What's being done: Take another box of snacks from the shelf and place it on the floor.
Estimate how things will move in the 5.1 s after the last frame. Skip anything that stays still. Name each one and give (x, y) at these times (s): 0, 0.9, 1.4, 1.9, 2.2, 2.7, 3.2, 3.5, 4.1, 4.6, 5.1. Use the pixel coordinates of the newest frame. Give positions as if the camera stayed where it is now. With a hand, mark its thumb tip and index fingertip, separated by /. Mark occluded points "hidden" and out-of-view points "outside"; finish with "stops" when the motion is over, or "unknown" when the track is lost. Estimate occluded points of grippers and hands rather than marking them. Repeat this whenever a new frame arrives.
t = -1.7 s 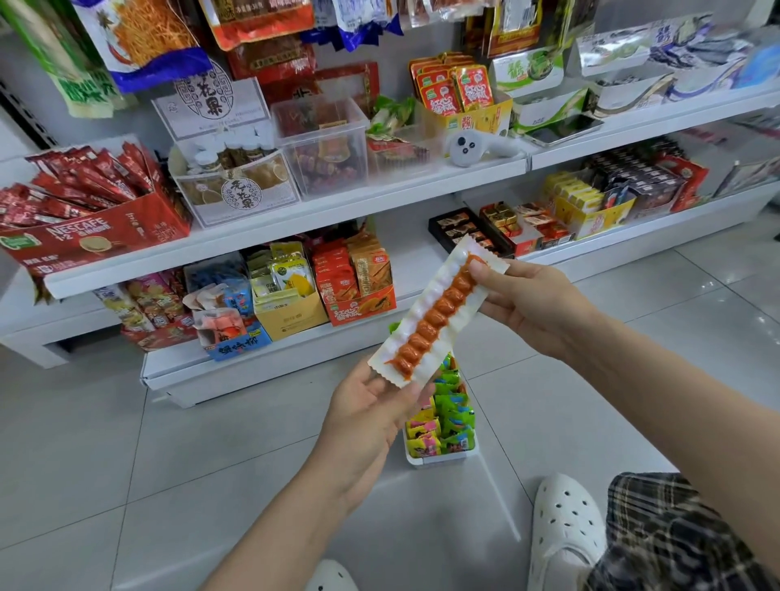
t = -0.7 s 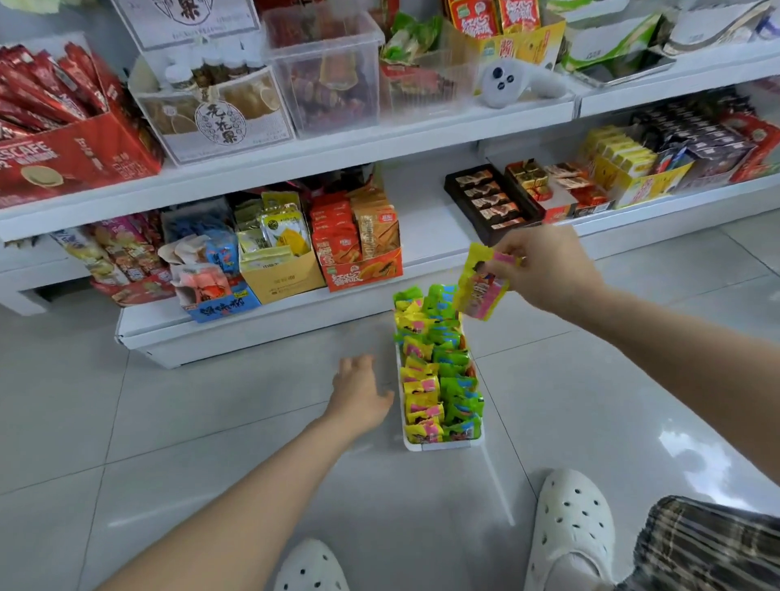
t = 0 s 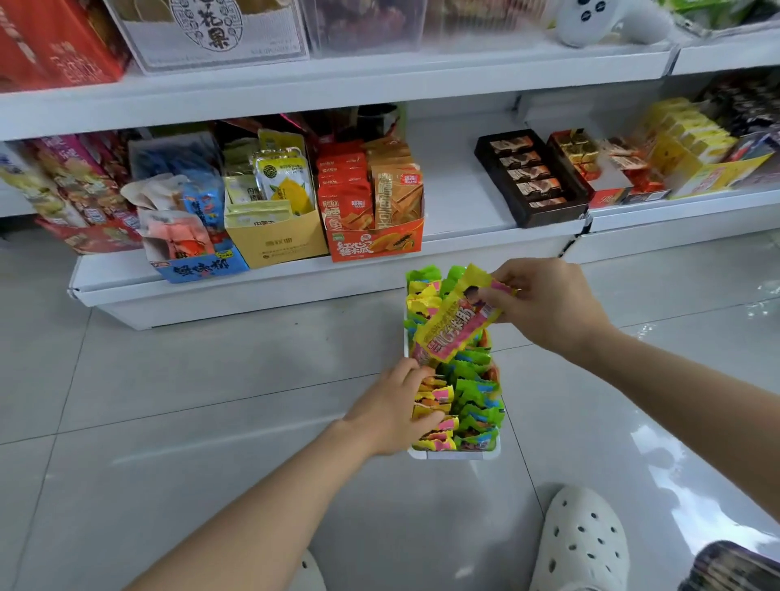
yellow and pink sausage packet: (457, 318) (425, 343) hidden hidden hidden hidden hidden hidden hidden hidden hidden
yellow and pink sausage packet: hidden hidden (438, 324) (574, 331) (585, 339) (578, 326) (609, 343) (553, 320) (620, 321) (587, 294) (526, 290)
left hand: (444, 407)/(431, 367) (441, 408)/(431, 365) (439, 413)/(429, 364) (514, 455)/(475, 371) (510, 465)/(500, 444) (498, 430)/(480, 430) (618, 496)/(572, 422) (525, 432)/(481, 383) (560, 397)/(571, 383) (438, 365)/(398, 299) (443, 369)/(426, 319)
right hand: (476, 292)/(487, 298) (438, 330)/(441, 323) (459, 306)/(473, 311) (689, 211)/(687, 225) (699, 192)/(666, 208) (675, 202)/(661, 194) (661, 202)/(625, 165) (707, 162)/(593, 208) (700, 187)/(684, 160) (649, 241)/(623, 231) (548, 269)/(538, 266)

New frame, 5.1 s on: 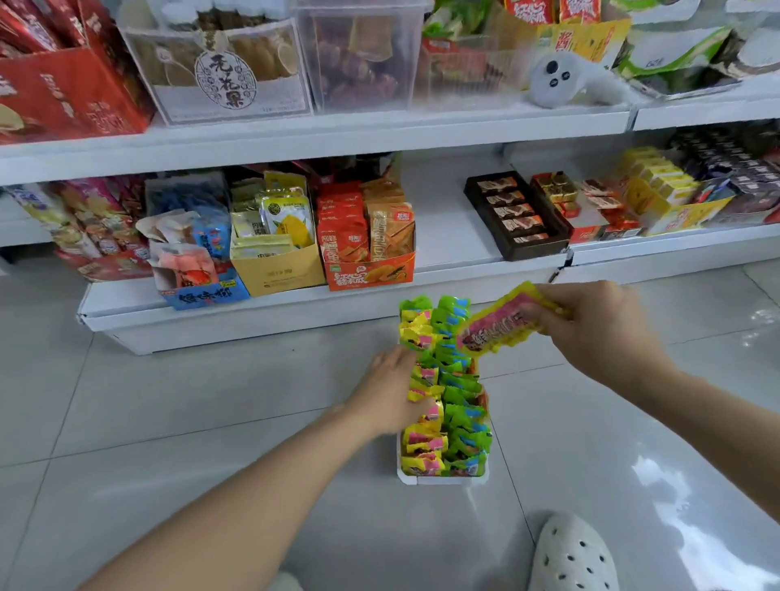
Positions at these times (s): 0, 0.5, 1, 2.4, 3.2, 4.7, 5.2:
yellow and pink sausage packet: (505, 320) (429, 355) (417, 373) hidden hidden hidden hidden
green and blue sausage packet: hidden hidden hidden (429, 349) (515, 338) (501, 329) (525, 335)
left hand: (432, 394)/(417, 346) (437, 411)/(430, 384) (434, 417)/(428, 394) (428, 417)/(427, 386) (499, 494)/(454, 404) (446, 425)/(371, 301) (443, 364)/(497, 387)
right hand: (523, 302)/(515, 298) (436, 340)/(434, 333) (420, 357)/(423, 356) (442, 338)/(449, 336) (588, 249)/(551, 254) (580, 270)/(568, 216) (609, 265)/(580, 238)

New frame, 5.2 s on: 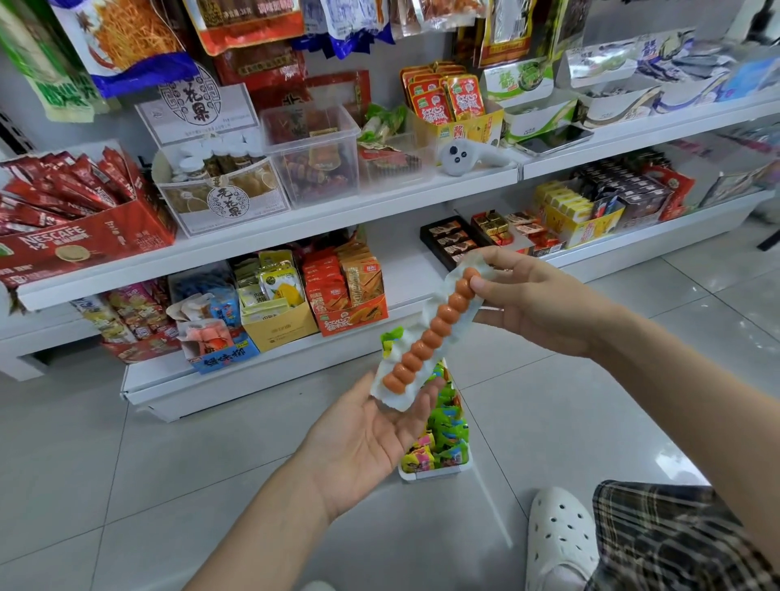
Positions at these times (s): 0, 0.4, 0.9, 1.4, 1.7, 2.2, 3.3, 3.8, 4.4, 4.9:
green and blue sausage packet: (434, 333) (423, 334) (448, 316) (402, 345) (398, 383) hidden hidden hidden hidden hidden
green and blue sausage packet: hidden hidden hidden hidden hidden hidden (432, 328) (430, 328) (415, 316) (431, 313)
left hand: (389, 358)/(427, 367) (406, 383)/(382, 357) (399, 398)/(387, 377) (418, 411)/(406, 394) (414, 415)/(402, 396) (412, 420)/(401, 391) (401, 375)/(390, 351) (412, 397)/(398, 376) (374, 376)/(353, 379) (421, 386)/(398, 338)
right hand: (470, 285)/(454, 273) (450, 290)/(439, 281) (454, 296)/(449, 292) (409, 324)/(408, 325) (402, 382)/(400, 374) (390, 383)/(394, 375) (452, 267)/(463, 267) (473, 272)/(474, 275) (469, 271)/(461, 284) (475, 265)/(472, 251)

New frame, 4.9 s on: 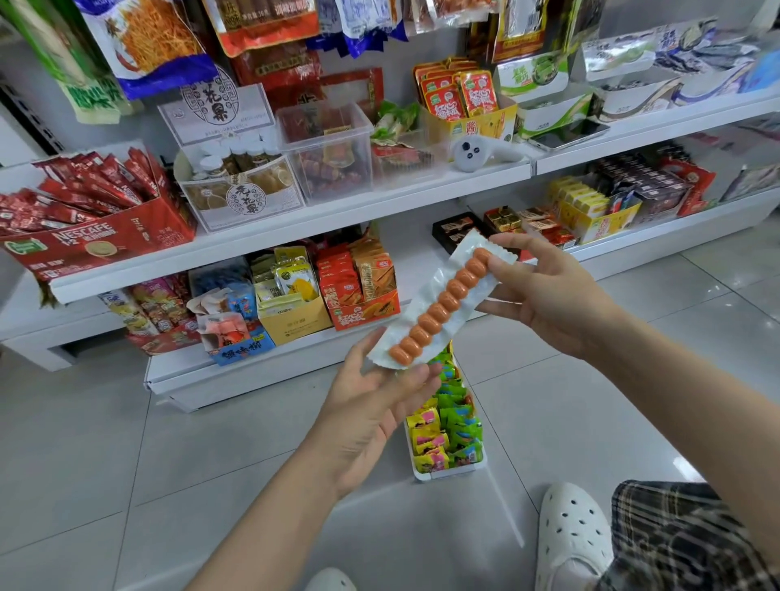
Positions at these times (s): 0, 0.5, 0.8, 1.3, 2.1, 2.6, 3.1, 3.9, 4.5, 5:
green and blue sausage packet: (442, 306) (448, 284) (443, 291) (444, 322) (438, 318) (410, 362) (406, 380) hidden hidden hidden
yellow and pink sausage packet: hidden hidden hidden hidden hidden hidden hidden (411, 359) (457, 317) (466, 327)
left hand: (433, 375)/(410, 329) (401, 345)/(406, 336) (400, 363)/(400, 341) (416, 356)/(412, 333) (426, 384)/(411, 363) (424, 408)/(414, 382) (420, 406)/(415, 384) (421, 411)/(415, 382) (399, 392)/(385, 363) (449, 385)/(452, 374)
right hand: (486, 258)/(483, 245) (500, 246)/(497, 228) (494, 253)/(491, 230) (488, 251)/(459, 249) (444, 301)/(442, 302) (415, 350)/(414, 346) (407, 372)/(407, 366) (419, 343)/(421, 343) (478, 263)/(485, 272) (499, 262)/(505, 276)

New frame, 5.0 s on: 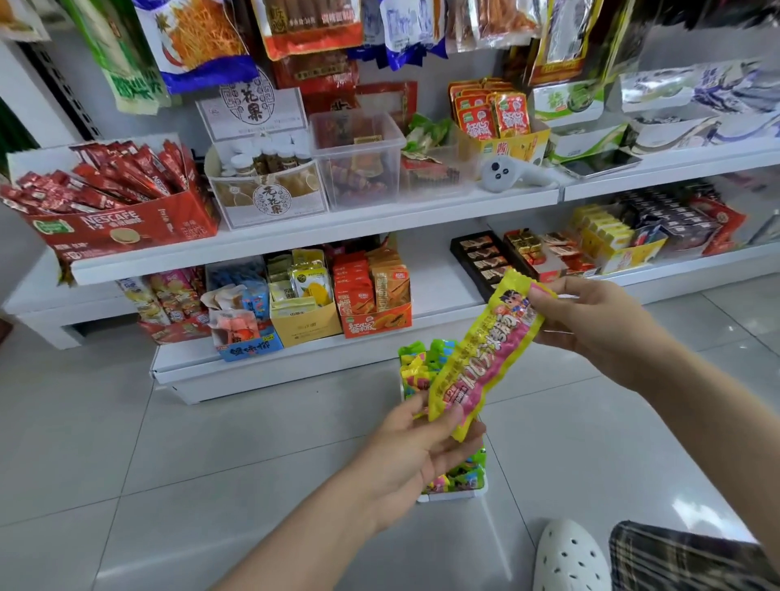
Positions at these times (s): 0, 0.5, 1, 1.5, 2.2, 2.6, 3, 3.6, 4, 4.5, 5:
yellow and pink sausage packet: (486, 353) (467, 347) (470, 322) (469, 321) (468, 374) (478, 349) (472, 349) (477, 336) (440, 356) (413, 380) (414, 386)
left hand: (464, 412)/(467, 399) (425, 387)/(403, 387) (464, 414)/(458, 389) (442, 393)/(432, 355) (399, 390)/(432, 348) (420, 368)/(422, 363) (407, 361)/(399, 349) (421, 401)/(417, 375) (430, 417)/(422, 394) (429, 419)/(426, 400) (430, 421)/(423, 400)
right hand: (526, 290)/(531, 304) (526, 302)/(532, 312) (505, 307)/(494, 294) (508, 302)/(498, 287) (510, 353)/(499, 360) (527, 332)/(511, 335) (527, 339)/(507, 343) (497, 318)/(490, 320) (457, 341)/(450, 339) (417, 374)/(408, 371) (421, 382)/(423, 382)

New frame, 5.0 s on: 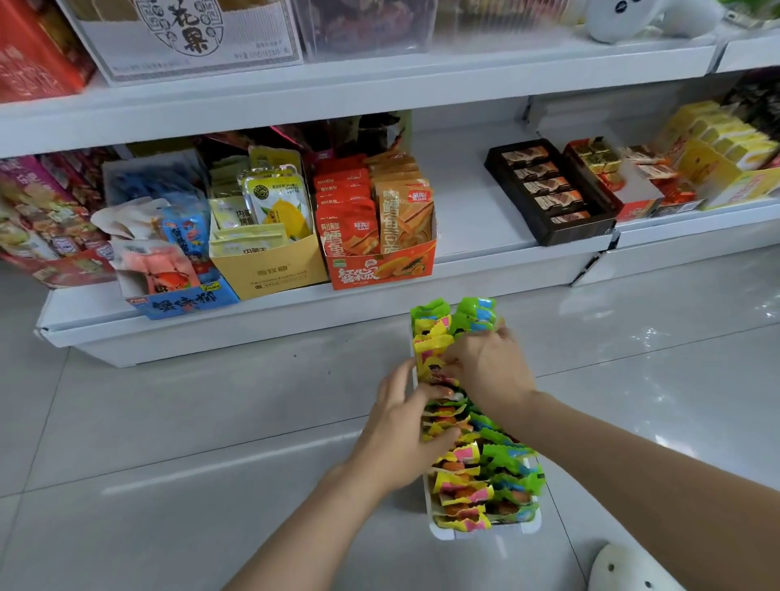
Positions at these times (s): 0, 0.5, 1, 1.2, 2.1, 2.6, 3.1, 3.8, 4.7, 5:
yellow and pink sausage packet: hidden (436, 353) (436, 353) (431, 356) outside outside outside outside (717, 414) (647, 247)
left hand: (462, 427)/(450, 390) (463, 423)/(447, 386) (461, 424)/(455, 380) (460, 422)/(453, 380) (442, 572)/(424, 495) (610, 582)/(608, 531) (553, 452)/(689, 492) outside/(647, 419) (591, 528)/(544, 382) (404, 439)/(391, 378)
right hand: (446, 361)/(448, 359) (444, 351)/(454, 338) (448, 344)/(450, 337) (440, 357)/(442, 349) outside outside outside outside outside/(752, 259) (656, 213)/(651, 190)

